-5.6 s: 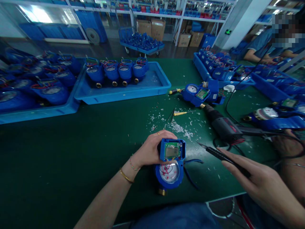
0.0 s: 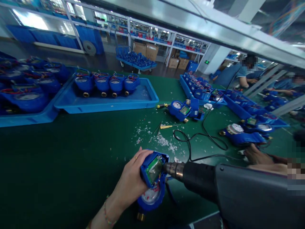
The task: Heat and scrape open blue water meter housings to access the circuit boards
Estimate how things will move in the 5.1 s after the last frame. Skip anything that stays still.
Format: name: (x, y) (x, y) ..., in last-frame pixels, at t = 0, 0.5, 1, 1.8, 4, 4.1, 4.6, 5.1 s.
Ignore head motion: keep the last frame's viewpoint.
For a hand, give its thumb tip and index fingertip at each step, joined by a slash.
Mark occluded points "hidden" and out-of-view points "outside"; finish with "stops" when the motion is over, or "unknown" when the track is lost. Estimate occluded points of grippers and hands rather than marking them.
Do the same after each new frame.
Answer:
black utility knife: hidden (196, 170) (196, 170) (194, 179) hidden (191, 180) (190, 185) (195, 186)
left hand: (155, 175)/(155, 153) (159, 175)/(146, 148) (159, 173)/(155, 153) (158, 174)/(159, 156) (165, 180)/(164, 158) (164, 180)/(164, 158) (164, 183)/(163, 159) (164, 183)/(165, 160)

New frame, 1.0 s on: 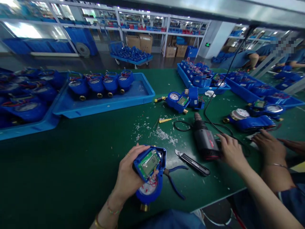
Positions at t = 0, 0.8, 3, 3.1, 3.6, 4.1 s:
black utility knife: (193, 163) (190, 172) hidden (187, 173) (186, 177) (192, 178)
left hand: (157, 168)/(150, 148) (156, 169)/(154, 151) (162, 174)/(160, 152) (162, 174)/(160, 153) (162, 177)/(160, 154) (162, 177)/(161, 155)
right hand: (220, 147)/(217, 137) (198, 179)/(182, 166) unknown

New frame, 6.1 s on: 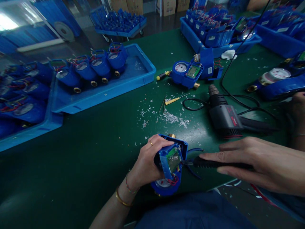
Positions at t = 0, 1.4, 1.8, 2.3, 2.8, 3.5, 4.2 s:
black utility knife: hidden (209, 180) (210, 182) (227, 182) (219, 174) (213, 183) (205, 180)

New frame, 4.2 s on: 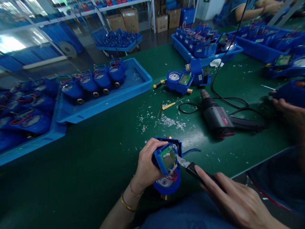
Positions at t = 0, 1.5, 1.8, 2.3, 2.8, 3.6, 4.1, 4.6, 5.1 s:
blue water meter with exposed circuit board: (168, 166) (172, 166) (169, 166) (170, 167) (170, 167) (174, 169) (176, 170) (175, 169) (173, 169)
black utility knife: (201, 176) hidden (206, 176) (203, 178) (202, 179) (222, 180) (221, 173) (211, 176) (206, 177)
left hand: (174, 165)/(170, 146) (177, 166)/(174, 147) (172, 165)/(171, 145) (174, 165)/(173, 146) (175, 166)/(173, 147) (180, 168)/(177, 148) (182, 168)/(179, 148) (181, 168)/(178, 148) (179, 166)/(175, 147)

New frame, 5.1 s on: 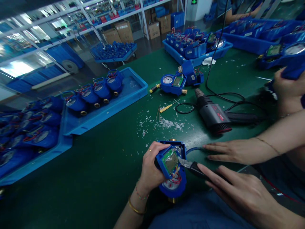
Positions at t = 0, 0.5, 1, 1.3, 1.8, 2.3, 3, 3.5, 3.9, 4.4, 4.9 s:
blue water meter with exposed circuit board: (172, 170) (170, 170) (170, 169) (170, 169) (169, 169) (171, 169) (170, 168) (170, 168) (171, 167) (177, 169) (180, 170)
black utility knife: (204, 174) (201, 174) (200, 175) (199, 174) (200, 172) (209, 167) (201, 174) (196, 172) (216, 165) (214, 169) (222, 167)
left hand: (178, 166)/(172, 148) (175, 166)/(169, 147) (174, 166)/(169, 147) (174, 165)/(168, 147) (173, 164)/(167, 146) (177, 167)/(171, 147) (173, 163)/(167, 145) (174, 164)/(165, 146) (173, 164)/(166, 146) (180, 166)/(175, 147) (183, 166)/(179, 148)
right hand: (211, 181)/(199, 165) (207, 184)/(198, 167) (206, 182)/(200, 167) (206, 182)/(197, 165) (207, 181)/(195, 163) (217, 177)/(198, 161) (207, 182)/(195, 163) (202, 182)/(192, 163) (219, 170)/(207, 154) (228, 180)/(209, 162) (235, 173)/(212, 159)

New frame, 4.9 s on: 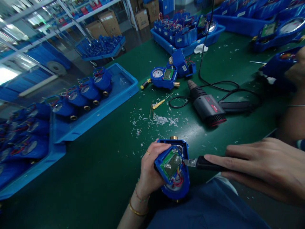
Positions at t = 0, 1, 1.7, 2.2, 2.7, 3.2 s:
black utility knife: (214, 165) (218, 167) (212, 175) (209, 177) (230, 165) (225, 161)
left hand: (176, 165)/(171, 147) (177, 165)/(174, 148) (179, 166)/(174, 147) (178, 166)/(172, 148) (178, 167)/(171, 149) (178, 174)/(167, 149)
right hand: (228, 171)/(204, 157) (229, 176)/(207, 160) (223, 189)/(205, 167) (220, 195)/(206, 171) (234, 175)/(223, 155) (238, 171)/(217, 150)

